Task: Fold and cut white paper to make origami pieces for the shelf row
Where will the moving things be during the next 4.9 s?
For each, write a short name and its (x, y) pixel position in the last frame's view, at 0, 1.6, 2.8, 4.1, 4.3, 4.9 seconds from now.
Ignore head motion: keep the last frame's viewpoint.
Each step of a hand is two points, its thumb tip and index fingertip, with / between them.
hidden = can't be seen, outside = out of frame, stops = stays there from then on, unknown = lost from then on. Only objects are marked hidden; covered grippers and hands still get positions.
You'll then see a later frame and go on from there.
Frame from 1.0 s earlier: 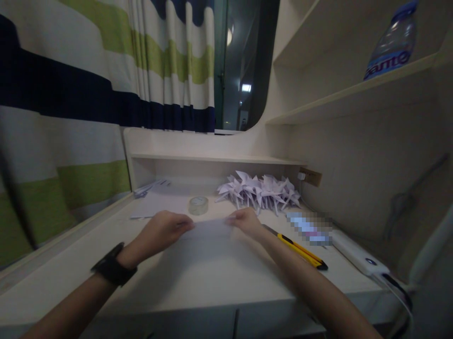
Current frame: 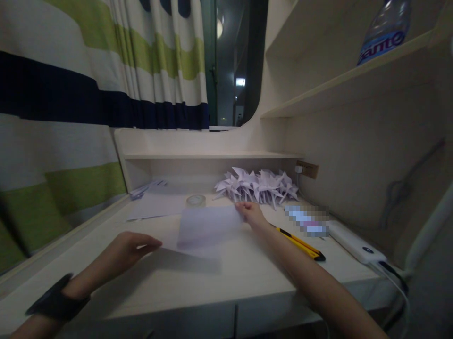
white paper sheet: (210, 227) (225, 223) (222, 233) (225, 230) (225, 231) (225, 235)
white paper sheet: (191, 250) (150, 214) stops
left hand: (157, 246)/(162, 247) (193, 219)/(192, 217) unknown
right hand: (235, 203)/(236, 209) (240, 203)/(240, 202) (231, 223)/(231, 223) (233, 211)/(231, 215) (232, 220)/(229, 218) (232, 224)/(226, 216)

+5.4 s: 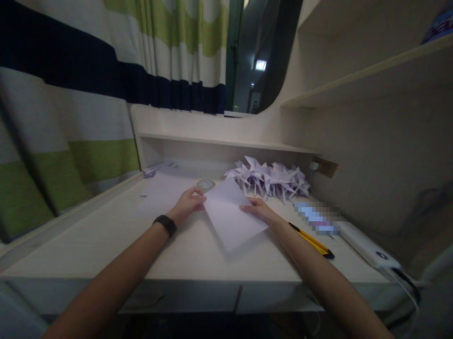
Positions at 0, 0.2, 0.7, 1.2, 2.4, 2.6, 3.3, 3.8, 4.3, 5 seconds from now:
white paper sheet: (233, 216) (233, 215) (231, 219) (226, 220) (218, 214) (217, 218) (221, 218) (223, 222) (224, 226) (220, 234)
left hand: (208, 198)/(202, 196) (208, 199)/(204, 196) (208, 192)/(212, 200) (212, 199)/(212, 205) (214, 198)/(216, 194) (215, 199)/(217, 197) (217, 201)/(217, 198) (218, 204)/(220, 198) (220, 207)/(225, 203) (221, 207)/(223, 201)
right hand: (241, 209)/(237, 204) (242, 207)/(236, 199) (241, 210)/(234, 203) (237, 219)/(228, 211) (221, 202)/(225, 194) (221, 194)/(223, 191) (227, 192)/(229, 189) (230, 189)/(232, 185) (232, 188)/(236, 183) (227, 195)/(230, 190)

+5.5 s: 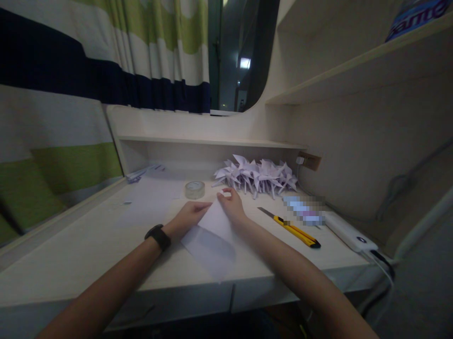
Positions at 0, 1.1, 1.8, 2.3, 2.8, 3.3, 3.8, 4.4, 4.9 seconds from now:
white paper sheet: (212, 239) (210, 241) (209, 241) (207, 241) (214, 220) (215, 212) stops
left hand: (213, 209)/(219, 207) (213, 212)/(215, 204) (212, 209)/(215, 203) (213, 209)/(217, 204) (208, 199)/(213, 189) (206, 198)/(207, 184) (205, 203)/(207, 190) stops
right hand: (219, 194)/(221, 191) (222, 196)/(225, 193) (217, 195)/(219, 202) (221, 194)/(224, 200) (213, 184)/(216, 185) (209, 185)/(211, 184) (210, 192)/(212, 194) (218, 180)/(218, 179) (219, 173)/(218, 175)

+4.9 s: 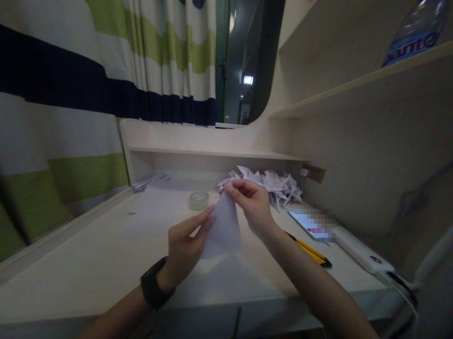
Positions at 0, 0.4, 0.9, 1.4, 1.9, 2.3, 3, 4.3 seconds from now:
white paper sheet: (222, 227) (222, 230) (223, 232) (228, 236) (230, 245) (232, 248) (234, 257) (235, 264)
left hand: (212, 220)/(213, 207) (212, 222)/(214, 209) (213, 223)/(213, 209) (227, 206)/(226, 206) (226, 210)/(226, 212) (227, 214)/(226, 214) (228, 212)/(227, 217) (226, 213)/(225, 223)
right hand: (227, 187)/(225, 188) (228, 184)/(227, 188) (227, 185)/(230, 187) (219, 192)/(222, 196) (215, 198)/(218, 202) (216, 200)/(219, 202) (217, 198)/(222, 199) (225, 188)/(225, 202)

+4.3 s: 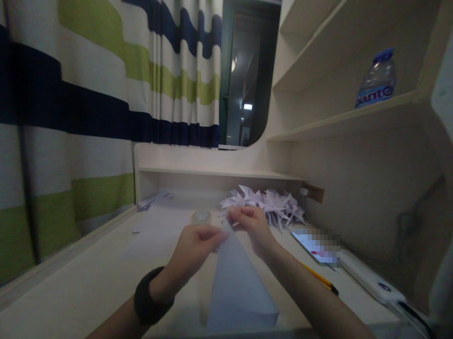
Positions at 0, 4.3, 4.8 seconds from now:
white paper sheet: (237, 285) (214, 281) (216, 281)
right hand: (228, 209)/(227, 222) (212, 239)/(219, 246) (210, 243)/(219, 249)

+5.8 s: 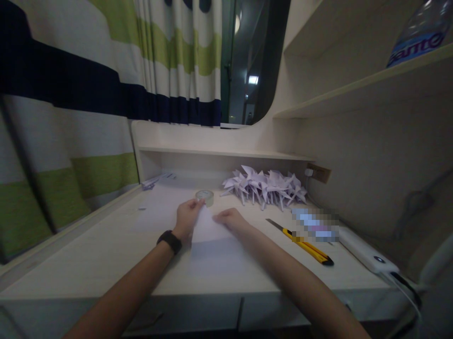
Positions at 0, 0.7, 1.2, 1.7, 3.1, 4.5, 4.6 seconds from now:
white paper sheet: (214, 242) (202, 237) (195, 233) (204, 230) (227, 256) (236, 264) (236, 263)
left hand: (205, 200)/(201, 211) (194, 197)/(193, 206) (188, 194)/(187, 201) (189, 195)/(188, 202) (215, 239)/(210, 245) (215, 236)/(210, 240) (214, 235)/(210, 239)
right hand: (212, 219)/(217, 225) (214, 222)/(223, 227) (221, 231)/(221, 233) (218, 214)/(221, 221) (225, 237)/(226, 239) (222, 237)/(220, 239) (223, 236)/(221, 238)

